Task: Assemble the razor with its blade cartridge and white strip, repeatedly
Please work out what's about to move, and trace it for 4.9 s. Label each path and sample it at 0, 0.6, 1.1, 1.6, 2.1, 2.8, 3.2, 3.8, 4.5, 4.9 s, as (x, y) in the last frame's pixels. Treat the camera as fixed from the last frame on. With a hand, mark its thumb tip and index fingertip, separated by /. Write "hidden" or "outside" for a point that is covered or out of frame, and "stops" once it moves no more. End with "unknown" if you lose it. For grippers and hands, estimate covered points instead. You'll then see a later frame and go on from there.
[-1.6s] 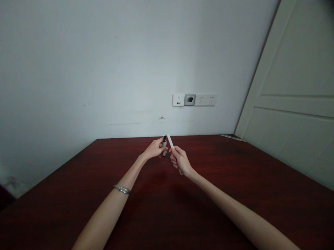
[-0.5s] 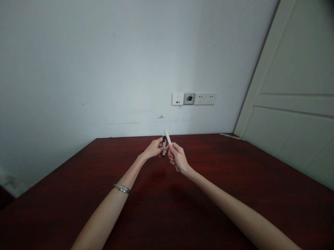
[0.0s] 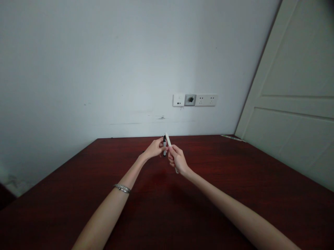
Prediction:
white toothbrush: (172, 151) (170, 156) (172, 153) (173, 152) (169, 159) (170, 155) (170, 156) (173, 153) (169, 160) (170, 159)

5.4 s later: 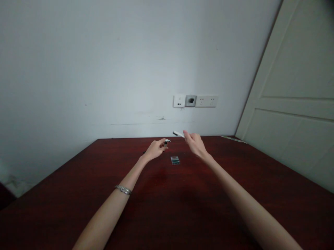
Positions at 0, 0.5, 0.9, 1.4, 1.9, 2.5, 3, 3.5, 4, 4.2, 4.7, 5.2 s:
right hand: (184, 132)/(186, 144) (182, 136)/(185, 144) (179, 137)/(182, 143) (179, 137)/(182, 144) (179, 136)/(182, 143) (182, 135)/(185, 142) (174, 137)/(178, 144) (177, 137)/(181, 145) (180, 137)/(184, 144) (177, 138)/(180, 145) (178, 140)/(183, 148) (176, 140)/(181, 148)

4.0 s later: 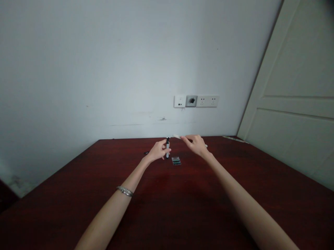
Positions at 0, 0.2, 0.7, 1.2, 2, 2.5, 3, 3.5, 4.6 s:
white toothbrush: (190, 140) (185, 142) (185, 143) (185, 143) (189, 142) (187, 142) (187, 141) (192, 137) (178, 152)
right hand: (181, 137)/(185, 145) (178, 138)/(182, 146) (179, 140)/(184, 148) (177, 141)/(182, 149) (181, 139)/(186, 146) (179, 139)/(184, 147) (179, 140)/(183, 146) (186, 135)/(189, 144) (174, 147)/(173, 151)

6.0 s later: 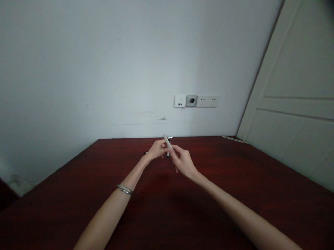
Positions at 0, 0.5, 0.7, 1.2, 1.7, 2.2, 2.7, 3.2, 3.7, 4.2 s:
white toothbrush: (172, 151) (170, 150) (174, 153) (187, 138) (190, 138) (189, 138) (184, 140) (192, 139) (176, 150) (176, 153)
right hand: (170, 151)/(166, 149) (169, 151)/(164, 150) (174, 152)/(169, 152) (178, 133)/(185, 144) (181, 133)/(186, 141) (180, 133)/(185, 141) (174, 141)/(181, 144) (184, 136)/(189, 143) (172, 145)/(171, 149) (172, 147)/(171, 152)

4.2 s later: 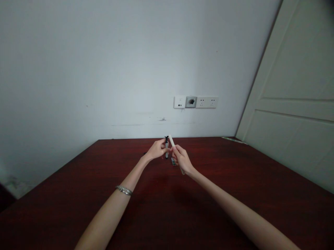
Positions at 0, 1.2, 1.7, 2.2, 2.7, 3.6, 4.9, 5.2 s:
white toothbrush: (176, 153) (185, 159) (178, 174) (178, 173) (172, 167) (170, 172) stops
right hand: (173, 147)/(172, 153) (184, 157)/(181, 157) (176, 174)/(172, 175) (175, 174)/(171, 175) (170, 165)/(170, 167) (170, 162)/(171, 163) (177, 161)/(176, 162) (176, 161)/(175, 162)

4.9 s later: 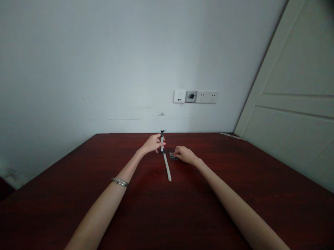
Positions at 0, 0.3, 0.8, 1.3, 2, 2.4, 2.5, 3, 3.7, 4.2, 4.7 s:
razor blade cartridge: (173, 156) (173, 156) (173, 156) (172, 148) (173, 143) (172, 142) (172, 142) (171, 138) (170, 133) stops
left hand: (165, 144)/(165, 141) (165, 144)/(165, 141) (165, 145)/(165, 141) (165, 144)/(164, 141) (164, 144)/(164, 141) (164, 143)/(163, 141) (163, 143)/(162, 140) (164, 143)/(162, 140) (168, 146)/(164, 146) (168, 145)/(164, 148) (169, 146)/(165, 150)
right hand: (174, 155)/(173, 156) (174, 155)/(173, 156) (175, 154)/(173, 156) (175, 148)/(173, 150) (176, 142)/(171, 141) (175, 142)/(170, 140) (174, 143)/(171, 140) (174, 139)/(173, 137) (173, 134)/(172, 132) stops

